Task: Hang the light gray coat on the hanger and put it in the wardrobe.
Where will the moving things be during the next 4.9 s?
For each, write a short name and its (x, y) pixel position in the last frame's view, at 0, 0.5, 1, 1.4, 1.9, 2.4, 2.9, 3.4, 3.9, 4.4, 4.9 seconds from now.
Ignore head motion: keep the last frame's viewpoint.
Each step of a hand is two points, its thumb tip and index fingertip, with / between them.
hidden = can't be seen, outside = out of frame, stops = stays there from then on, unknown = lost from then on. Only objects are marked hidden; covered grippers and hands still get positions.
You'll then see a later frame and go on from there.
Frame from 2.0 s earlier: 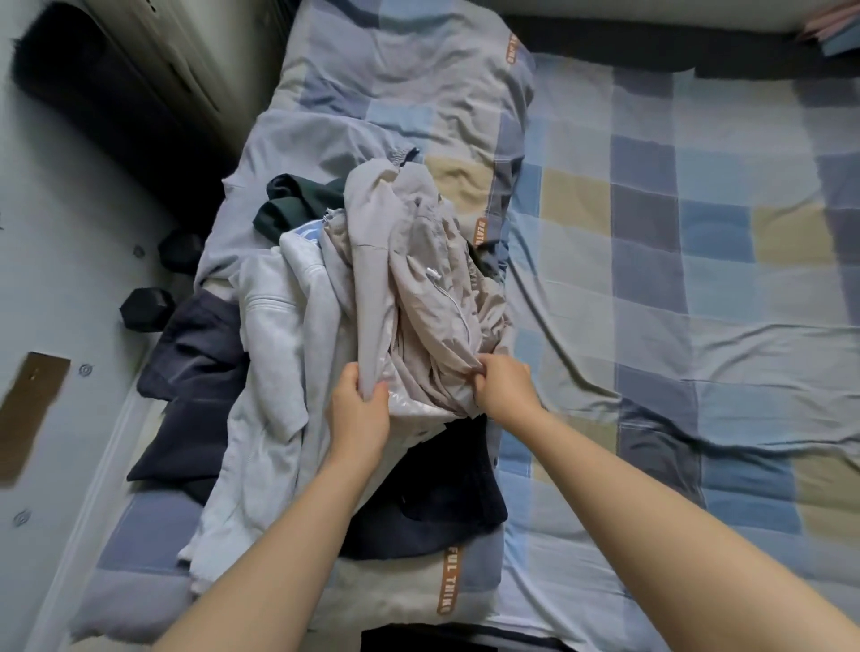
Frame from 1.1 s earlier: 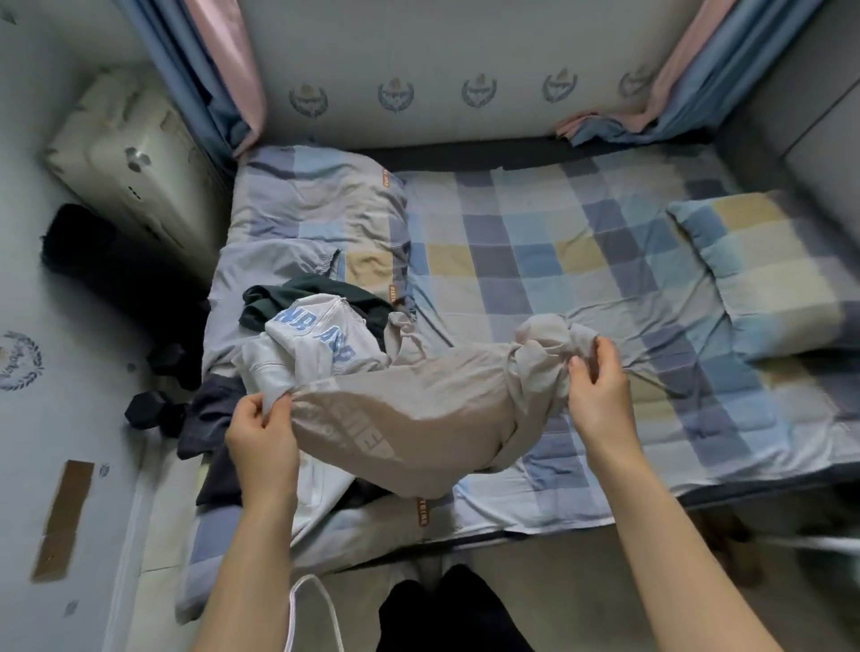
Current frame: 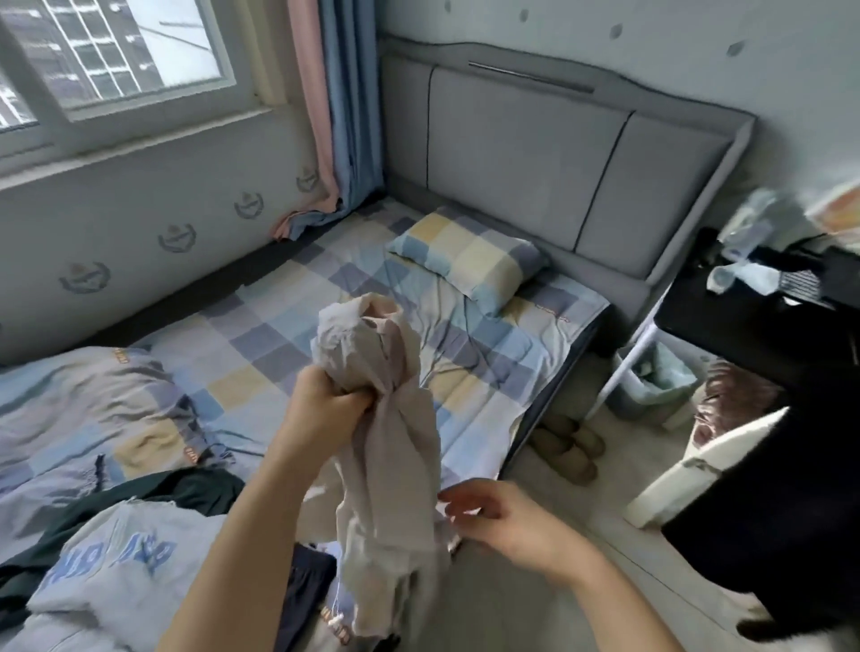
light gray coat: (383, 464) (575, 382) (769, 397) outside outside outside outside outside outside hidden hidden
left hand: (366, 394)/(377, 384) (531, 268)/(540, 285) (712, 121)/(724, 137) outside outside outside outside outside outside unknown
right hand: (443, 516)/(428, 499) (729, 316)/(730, 316) outside outside outside outside outside outside unknown

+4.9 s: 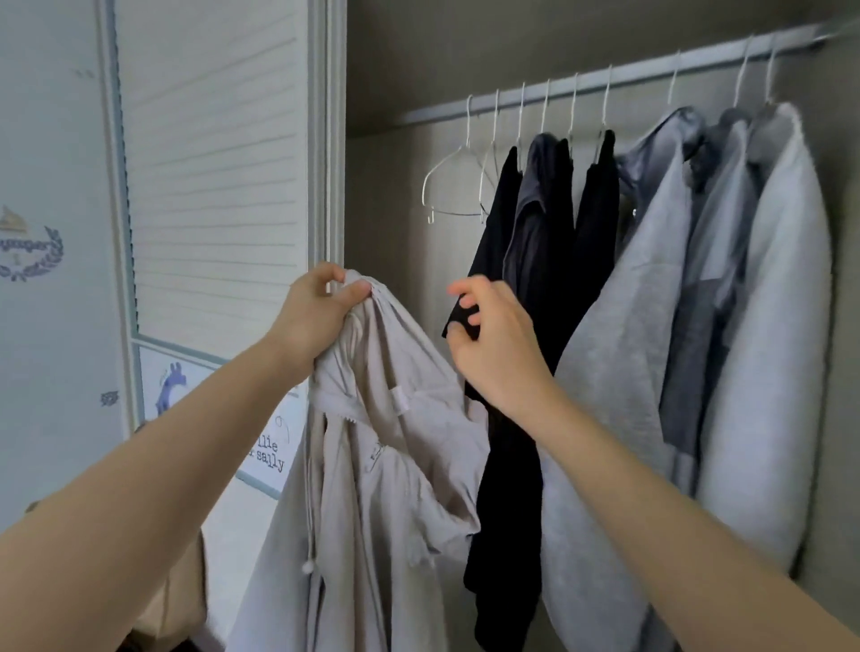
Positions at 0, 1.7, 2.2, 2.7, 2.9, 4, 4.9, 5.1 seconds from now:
light gray coat: (376, 484) (368, 377) (391, 444) (388, 599) (354, 622) (372, 578) (403, 619) (406, 619)
white wire hanger: (492, 161) hidden (504, 220) (553, 396) (502, 457) (492, 405) (474, 425) (476, 412)
left hand: (367, 280)/(356, 289) (377, 280)/(373, 288) (383, 302)/(387, 310) (362, 420)/(356, 429) (324, 438)/(322, 446) (401, 380)/(421, 360) (431, 396)/(435, 383) (419, 403)/(449, 387)

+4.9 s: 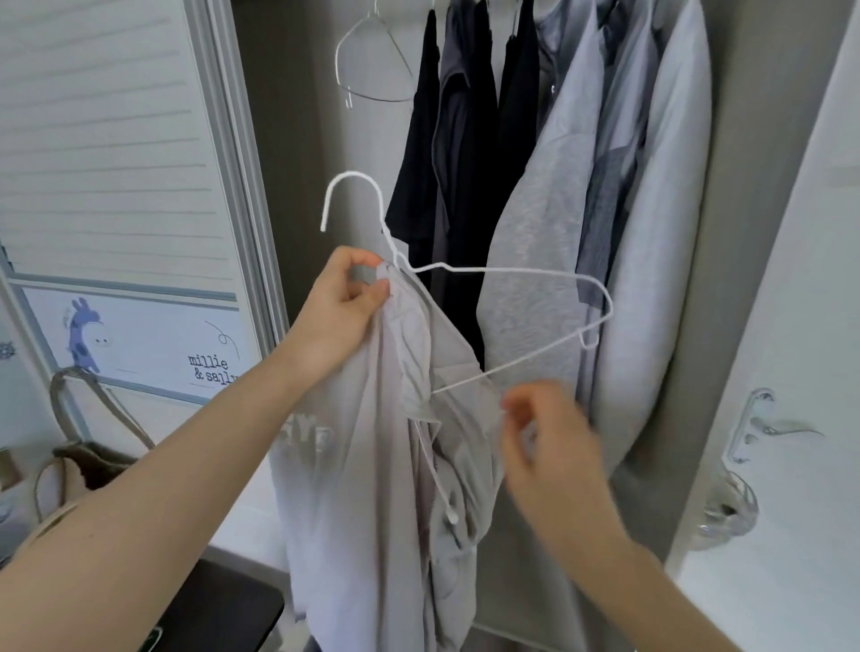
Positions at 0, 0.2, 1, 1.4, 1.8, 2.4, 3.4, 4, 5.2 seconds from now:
light gray coat: (390, 464) (393, 463) (387, 470) (408, 461) (388, 479) (402, 478) (470, 491) (444, 487) (149, 287)
white wire hanger: (430, 296) (432, 281) (352, 317) (341, 290) (347, 334) (353, 305) (475, 351) (512, 290) (364, 51)
left hand: (385, 280)/(387, 267) (375, 286)/(402, 267) (319, 297)/(323, 315) (293, 281)/(299, 304) (315, 318)/(310, 339) (341, 285)/(340, 310) (270, 291)/(284, 302) (351, 297)/(367, 266) (316, 198)/(337, 159)
right hand: (502, 417)/(503, 399) (420, 465)/(426, 430) (521, 515)/(529, 500) (544, 430)/(539, 417) (554, 417)/(538, 404) (498, 350)/(494, 275) (518, 340)/(548, 364) (557, 275)/(563, 312) (368, 69)/(379, 75)

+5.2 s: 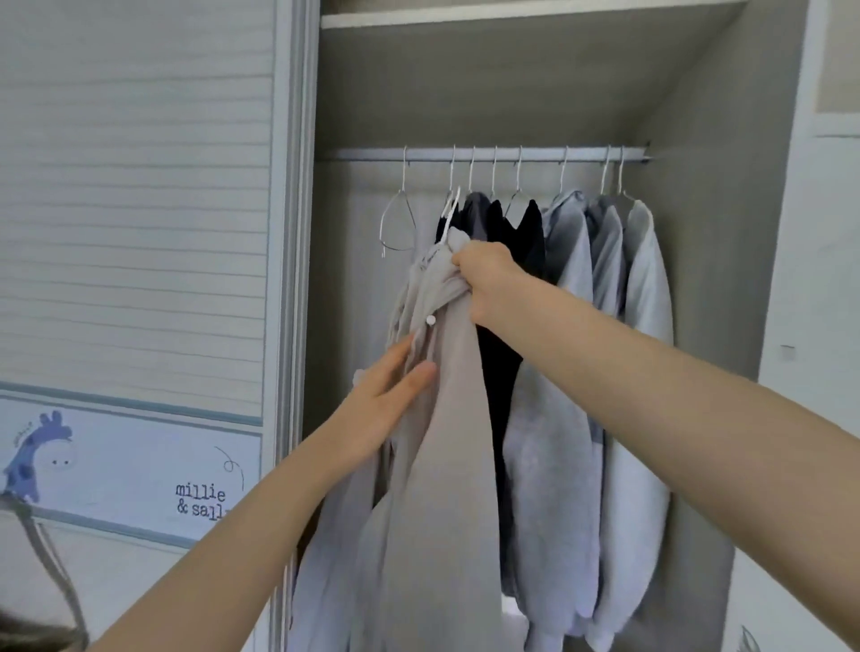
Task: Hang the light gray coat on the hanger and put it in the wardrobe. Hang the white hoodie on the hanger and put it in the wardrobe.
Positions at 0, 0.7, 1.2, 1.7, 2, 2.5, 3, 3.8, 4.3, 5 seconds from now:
light gray coat: (423, 464) (403, 323) (415, 280) (411, 318) (425, 359) stops
white wire hanger: (447, 242) (443, 182) (434, 181) (430, 184) (430, 184) (430, 184) hidden hidden hidden hidden
left hand: (443, 361)/(433, 321) (362, 338)/(394, 280) (395, 311)/(404, 266) (383, 346)/(391, 302) (372, 393)/(378, 344) (303, 540)/(302, 511) unknown
right hand: (454, 256)/(452, 256) (413, 204)/(431, 193) (414, 207)/(419, 201) (399, 259)/(409, 221) (402, 296)/(404, 262) (382, 509)/(365, 481) unknown

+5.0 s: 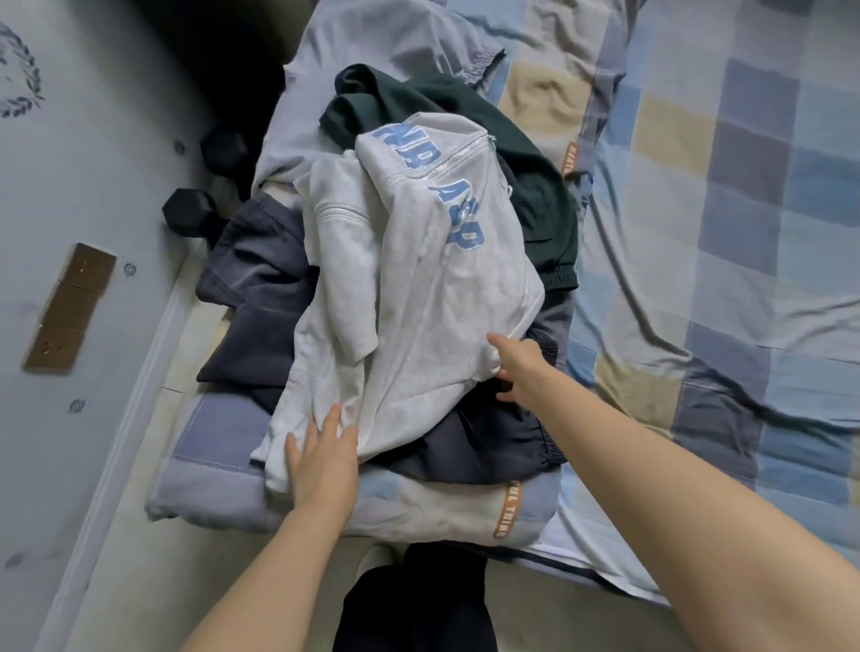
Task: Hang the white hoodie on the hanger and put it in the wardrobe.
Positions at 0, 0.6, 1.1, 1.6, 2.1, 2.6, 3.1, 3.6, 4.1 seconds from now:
white hoodie with blue lettering: (410, 289) (449, 261) outside hidden hidden hidden hidden hidden hidden
left hand: (340, 452)/(353, 433) (203, 295)/(230, 289) unknown
right hand: (486, 340)/(501, 346) (687, 323)/(650, 353) unknown

